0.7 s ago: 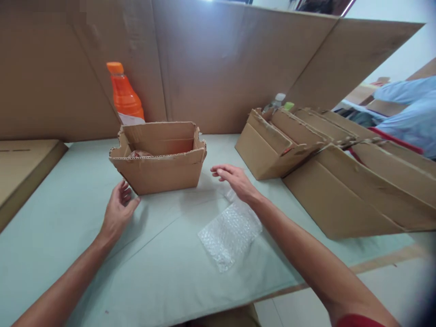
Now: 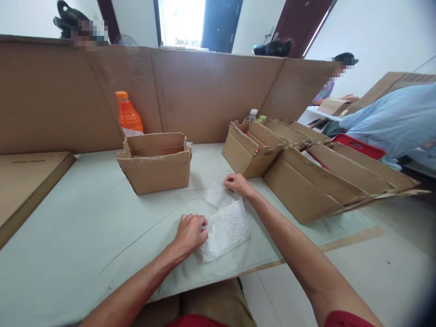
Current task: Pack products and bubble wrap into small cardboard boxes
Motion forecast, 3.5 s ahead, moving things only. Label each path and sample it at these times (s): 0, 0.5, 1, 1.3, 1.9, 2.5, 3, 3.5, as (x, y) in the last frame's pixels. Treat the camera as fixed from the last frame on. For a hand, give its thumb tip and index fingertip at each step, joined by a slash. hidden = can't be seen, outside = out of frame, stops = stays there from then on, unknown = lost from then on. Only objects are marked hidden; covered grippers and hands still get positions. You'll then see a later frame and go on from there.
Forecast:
long bubble wrap strip: (225, 223) (218, 217) (201, 216) (200, 219) (200, 218) (200, 214) (198, 222) (197, 225)
left hand: (200, 229)/(206, 230) (191, 239)/(204, 238) (202, 278)/(217, 258) (177, 283)/(195, 251) (186, 246)/(189, 225) (187, 242)/(189, 219) (187, 244)/(192, 226) (186, 254)/(193, 235)
right hand: (224, 183)/(225, 186) (213, 183)/(215, 184) (217, 184)/(217, 178) (227, 257)/(213, 253) (221, 241)/(219, 245) (211, 250)/(202, 247) (218, 254)/(209, 248) (210, 248)/(202, 243)

